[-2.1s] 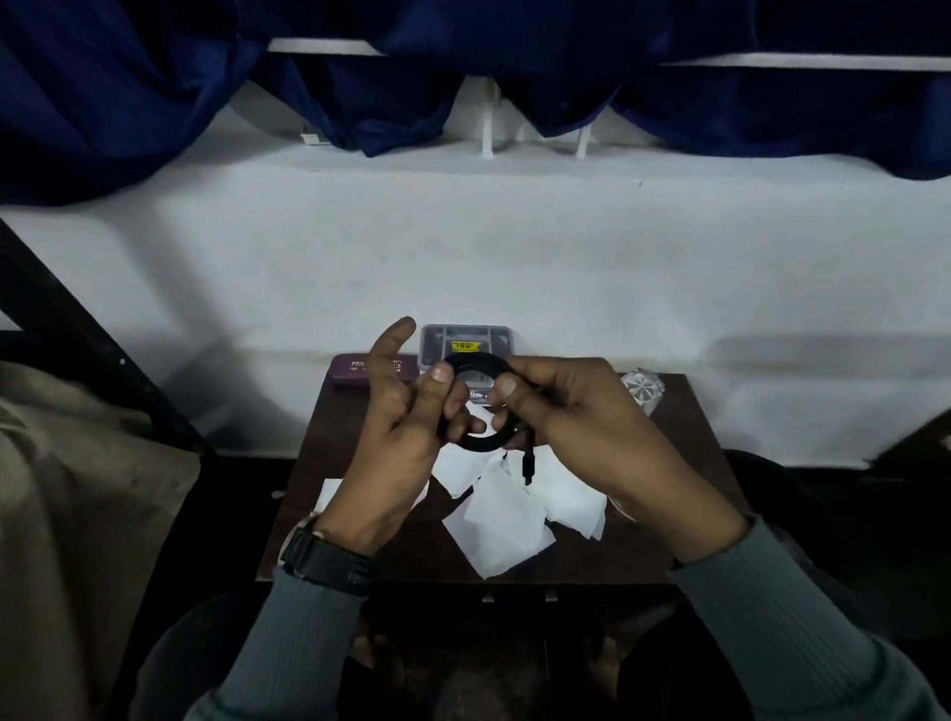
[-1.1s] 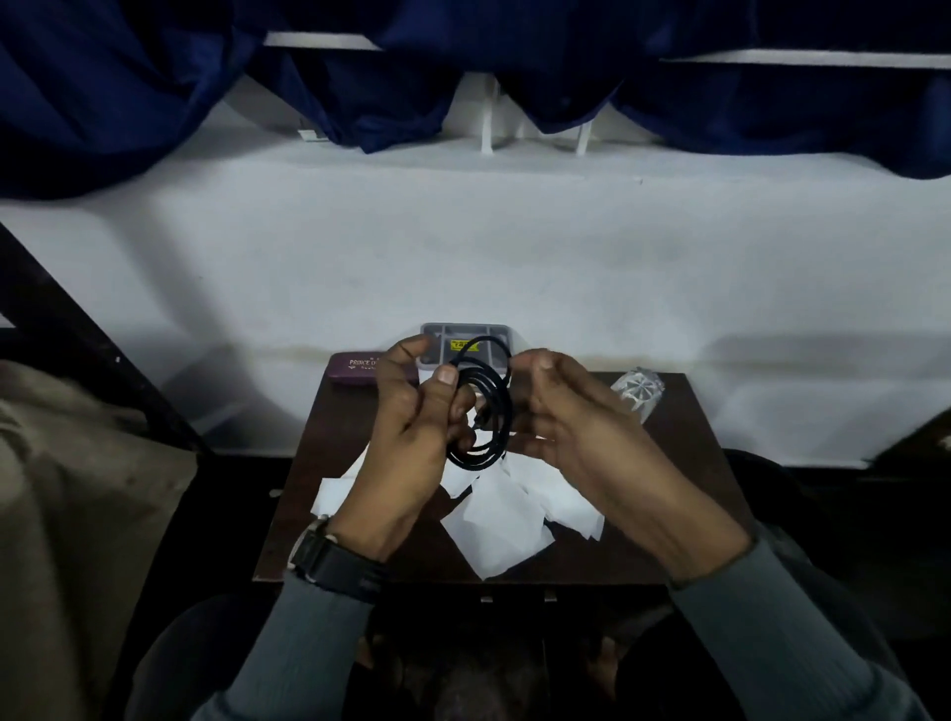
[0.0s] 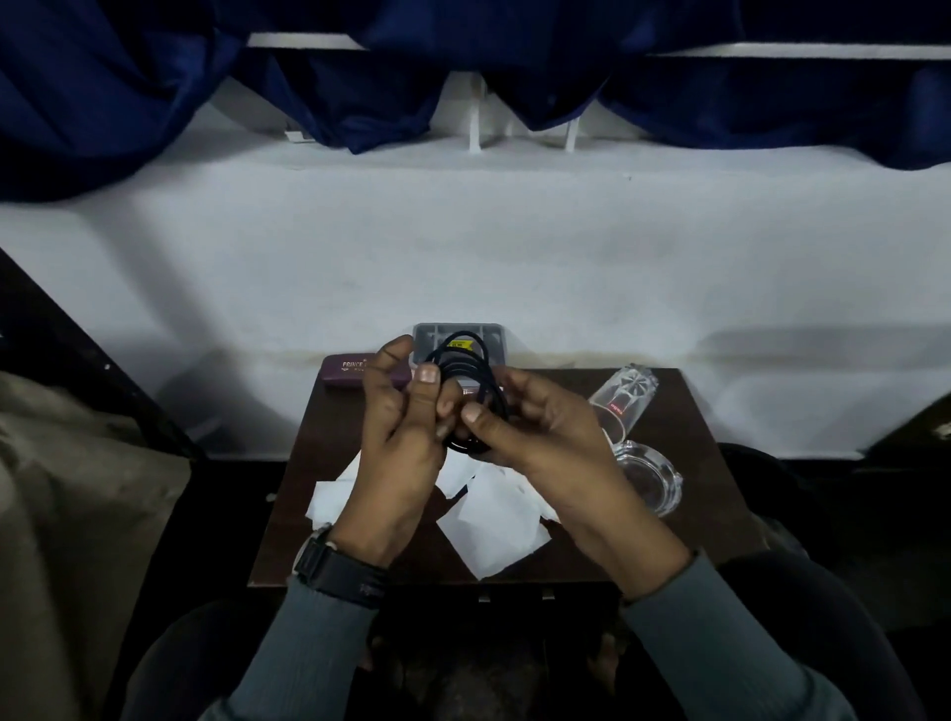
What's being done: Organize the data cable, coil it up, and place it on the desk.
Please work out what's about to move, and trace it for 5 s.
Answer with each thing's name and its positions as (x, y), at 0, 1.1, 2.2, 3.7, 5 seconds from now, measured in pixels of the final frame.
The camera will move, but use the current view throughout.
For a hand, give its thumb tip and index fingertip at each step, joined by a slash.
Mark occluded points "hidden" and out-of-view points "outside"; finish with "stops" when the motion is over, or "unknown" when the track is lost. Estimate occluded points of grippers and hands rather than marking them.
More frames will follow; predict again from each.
black data cable: (467, 392) (477, 429) (493, 431) (486, 413) (491, 424)
left hand: (433, 364)/(422, 337) (441, 380)/(449, 364) (472, 389)/(474, 387) (454, 383)/(469, 359) (462, 388)/(482, 379)
right hand: (464, 412)/(473, 380) (496, 416)/(504, 425) (512, 406)/(496, 402) (494, 414)/(515, 410) (523, 399)/(513, 403)

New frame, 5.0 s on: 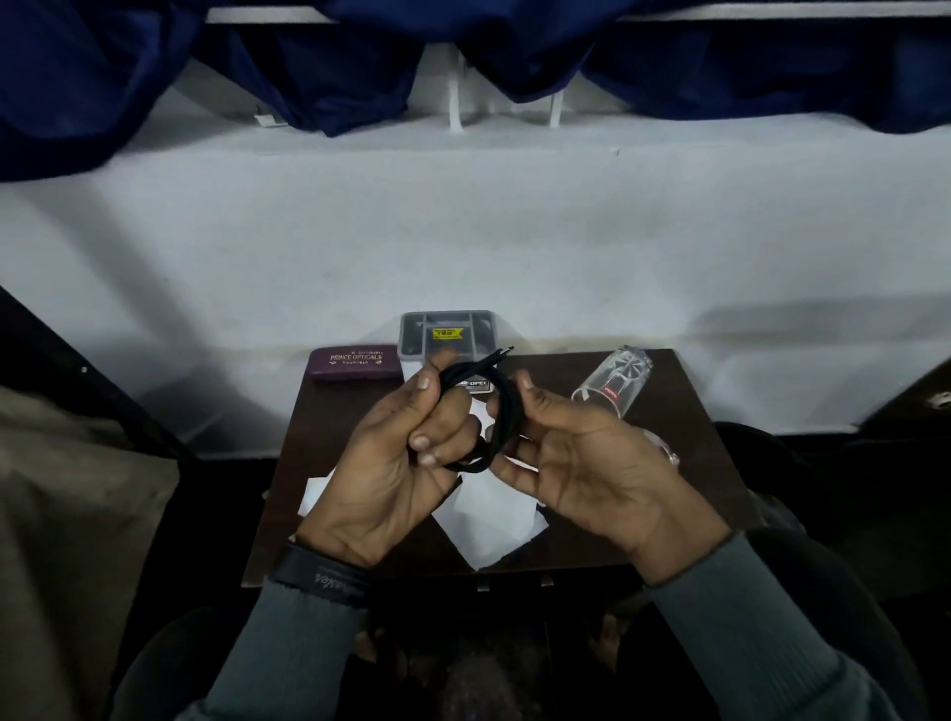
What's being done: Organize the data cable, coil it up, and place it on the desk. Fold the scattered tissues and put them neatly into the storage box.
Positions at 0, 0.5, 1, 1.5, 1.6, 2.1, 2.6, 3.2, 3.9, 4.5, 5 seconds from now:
black data cable: (478, 413) (469, 401) (486, 396) (507, 378) (526, 353) (515, 356) stops
white tissues: (489, 520) (489, 520) (489, 520) (489, 520) (489, 520) (489, 520) (489, 520) (489, 520) (481, 512) (507, 445) (494, 412)
left hand: (447, 377)/(469, 366) (419, 368)/(456, 362) (465, 389)/(445, 368) (496, 409)/(452, 381) (494, 407)/(451, 378) (468, 396)/(445, 378) (452, 396)/(437, 383) (444, 458)/(445, 437) (445, 466)/(420, 456) (500, 473)/(473, 402) (475, 411)/(478, 398)
right hand: (512, 386)/(501, 390) (494, 396)/(480, 390) (520, 402)/(509, 397) (542, 391)/(544, 372) (561, 364)/(563, 350) (540, 343)/(524, 344) (539, 338)/(532, 324) (546, 455)/(535, 435) (469, 570)/(480, 479) (520, 429)/(511, 427) (528, 391)/(524, 390)

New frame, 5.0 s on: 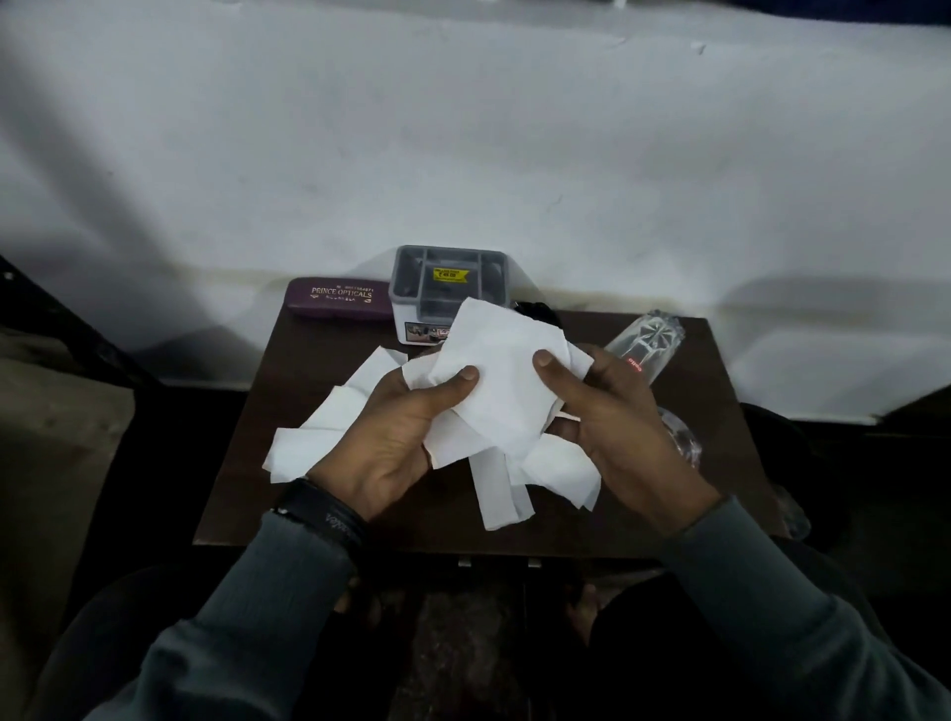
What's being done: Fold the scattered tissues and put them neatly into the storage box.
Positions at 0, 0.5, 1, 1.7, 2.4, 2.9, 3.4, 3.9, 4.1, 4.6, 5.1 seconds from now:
white tissues: (498, 378) (492, 396) (510, 389) (495, 383) (489, 390) (497, 396) (480, 394) (469, 391) (428, 365) (370, 350) (425, 387)
white tissue: (501, 491) (501, 491) (501, 491) (501, 491) (501, 491) (501, 491) (501, 491) (501, 491) (501, 491) (450, 481) (474, 350)
left hand: (475, 376)/(481, 359) (478, 380)/(466, 350) (463, 359)/(482, 347) (432, 338)/(472, 338) (441, 350)/(480, 353) (482, 383)/(487, 361) (480, 382)/(474, 350) (476, 379)/(470, 349) (439, 359)/(428, 338) (381, 346)/(365, 332) (432, 375)/(427, 358)
right hand: (542, 358)/(536, 355) (526, 381)/(527, 351) (558, 352)/(552, 344) (539, 347)/(539, 344) (525, 350)/(525, 341) (523, 357)/(535, 346) (520, 362)/(511, 366) (501, 380)/(505, 361) (492, 384)/(504, 389) (466, 503)/(469, 504) (520, 380)/(513, 377)

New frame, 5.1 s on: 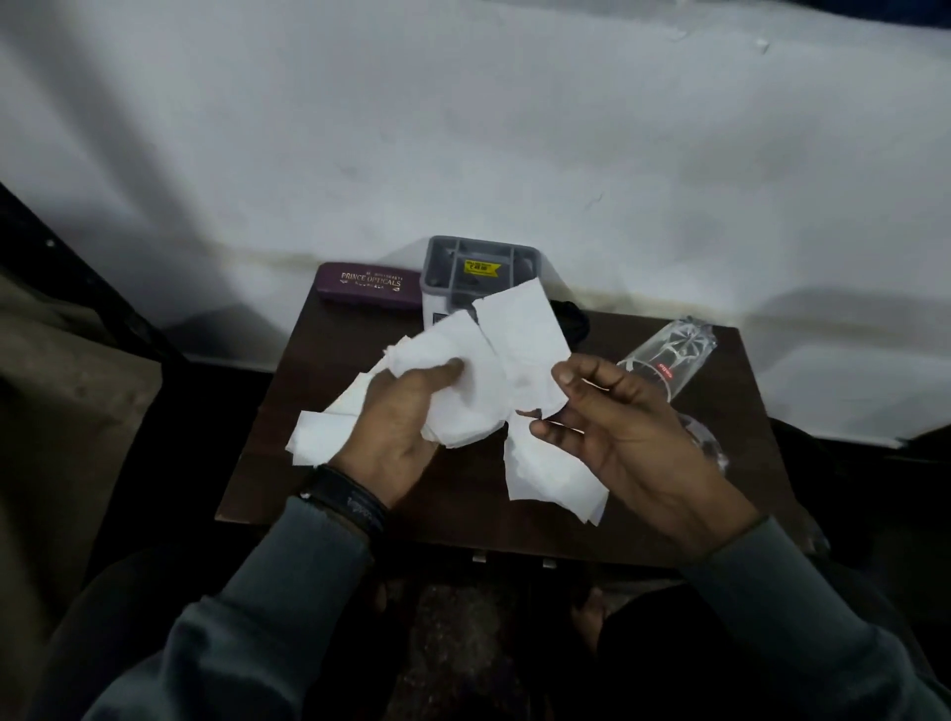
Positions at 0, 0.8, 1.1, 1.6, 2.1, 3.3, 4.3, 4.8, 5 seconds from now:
white tissues: (453, 379) (483, 379) (490, 385) (489, 389) (480, 380) (525, 385) (541, 245) (522, 258) (516, 265)
white tissue: (525, 345) (526, 376) (529, 381) (564, 348) hidden hidden hidden hidden hidden
left hand: (462, 368)/(456, 350) (485, 351)/(482, 340) (487, 354)/(487, 348) (464, 348)/(485, 357) (454, 322)/(507, 338) (456, 342)/(487, 351) (462, 345)/(455, 330) (445, 332)/(443, 321) (444, 332)/(445, 323)
right hand: (558, 379)/(552, 375) (560, 366)/(549, 356) (568, 360)/(562, 340) (593, 344)/(617, 293) (477, 411)/(465, 316) (557, 399)/(546, 377) (572, 238)/(575, 201) (561, 248)/(560, 213) (536, 262)/(548, 246)

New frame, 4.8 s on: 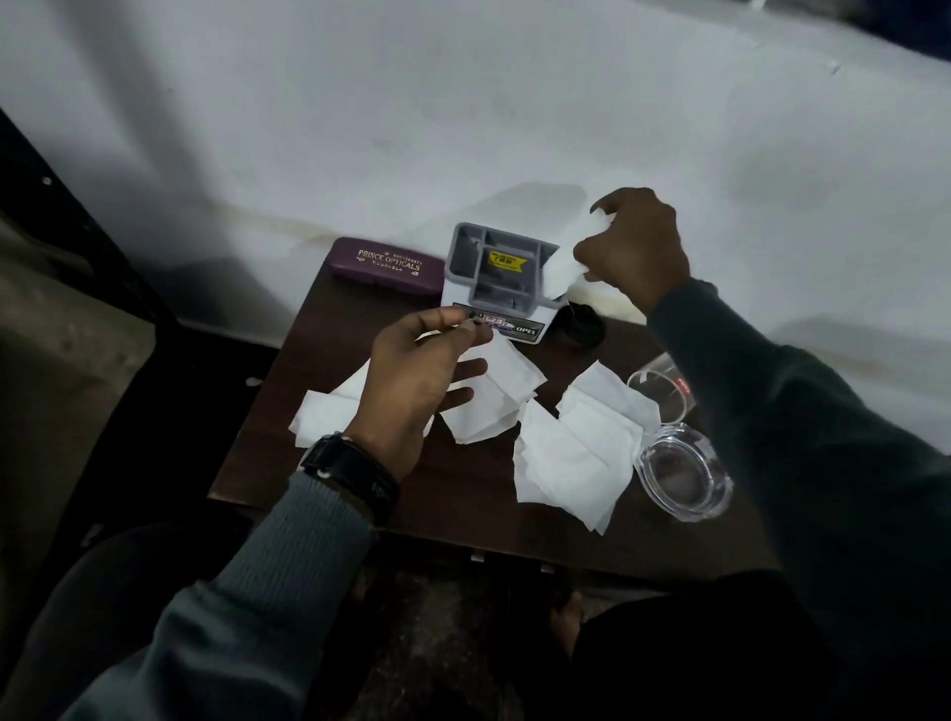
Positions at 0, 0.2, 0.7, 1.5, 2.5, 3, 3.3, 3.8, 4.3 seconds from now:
white tissues: (493, 389) (493, 389) (493, 389) (476, 389) (459, 391) (470, 394) (466, 392) (466, 303) (356, 280)
white tissues: (324, 418) (324, 418) (324, 418) (324, 418) (324, 418) (324, 418) (324, 418) (345, 428) (358, 435)
left hand: (475, 324)/(473, 313) (474, 324)/(473, 315) (462, 323)/(457, 308) (386, 281)/(388, 275) (408, 289)/(419, 288) (406, 288)/(414, 287) (368, 278)/(377, 272) (451, 276)/(478, 300) (356, 268)/(364, 276)
right hand: (595, 251)/(596, 214) (567, 262)/(578, 247) (585, 305)/(620, 290) (483, 359)/(494, 361) (462, 373)/(466, 378) (479, 394)/(507, 390) (489, 383)/(489, 376) (485, 308)/(487, 281) (352, 463)/(360, 419)

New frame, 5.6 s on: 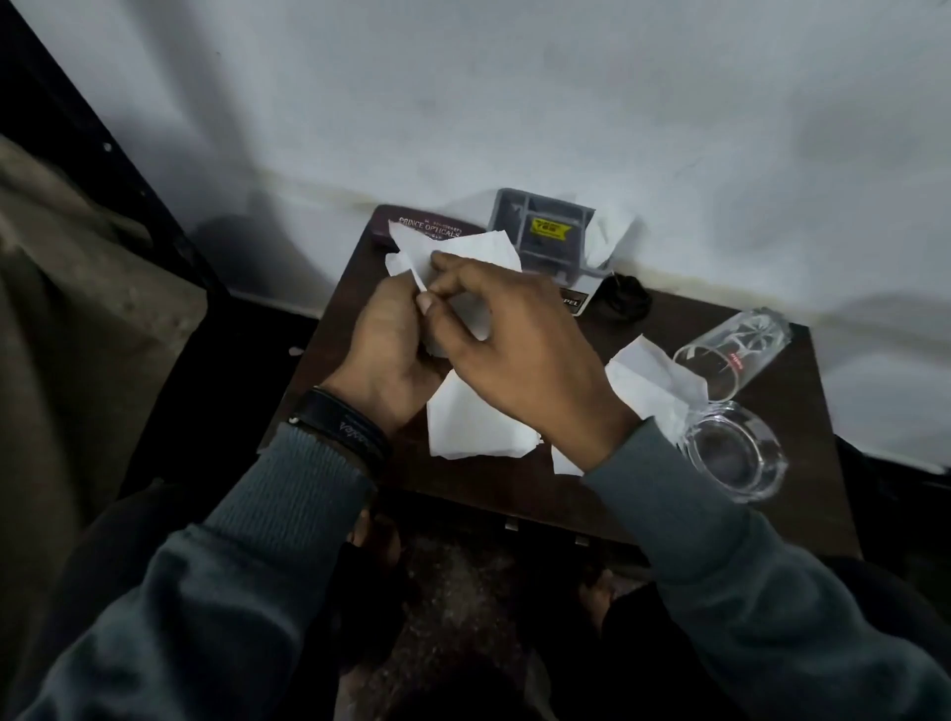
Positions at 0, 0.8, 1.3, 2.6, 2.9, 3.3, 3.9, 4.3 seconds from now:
white tissues: (464, 256) (368, 257) (455, 286) (507, 315) (512, 311) (506, 319) (520, 306) (502, 320)
white tissue: hidden (482, 322) (531, 254) (516, 292) (525, 286) (533, 279) (642, 248) (550, 285)
left hand: (438, 278)/(470, 269) (374, 251)/(367, 238) (470, 287)/(473, 274) (437, 256)/(534, 268) (447, 258)/(555, 274) (485, 257)/(543, 273) (483, 284)/(512, 273) (529, 309)/(528, 289)
right hand: (433, 301)/(434, 301) (483, 339)/(491, 344) (514, 291)/(549, 265) (565, 302)/(576, 265) (574, 298)/(585, 272) (570, 295)/(582, 267) (679, 235)/(662, 229) (585, 270)/(579, 260)

